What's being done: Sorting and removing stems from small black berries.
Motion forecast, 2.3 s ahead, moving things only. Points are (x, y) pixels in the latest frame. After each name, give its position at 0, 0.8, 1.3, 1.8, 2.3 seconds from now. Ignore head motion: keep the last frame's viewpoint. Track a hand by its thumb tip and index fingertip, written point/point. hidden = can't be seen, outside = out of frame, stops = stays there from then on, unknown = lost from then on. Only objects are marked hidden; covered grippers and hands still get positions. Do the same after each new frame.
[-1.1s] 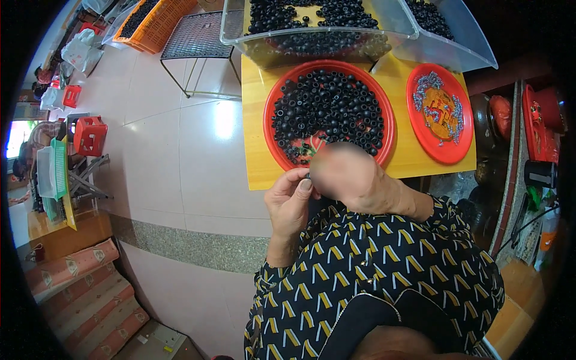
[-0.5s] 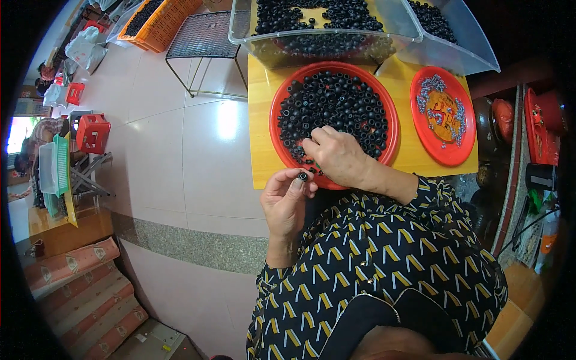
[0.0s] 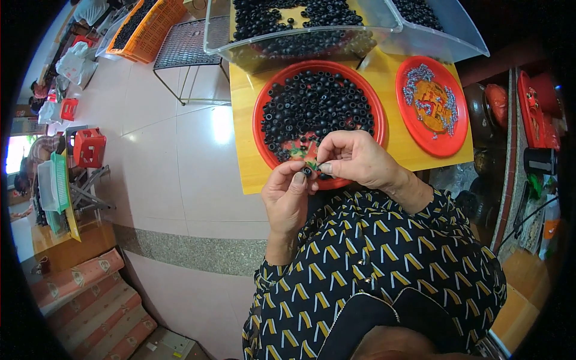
small round black berry-like bead: (307, 171) (324, 172) (334, 188) hidden hidden
left hand: (299, 175)/(301, 163) (321, 179)/(321, 163) (338, 191)/(334, 178) (342, 191)/(338, 179) (302, 146)/(306, 134)
right hand: (324, 166)/(320, 162) (337, 171)/(334, 166) (346, 186)/(333, 184) (344, 189)/(338, 189) (455, 22)/(447, 18)

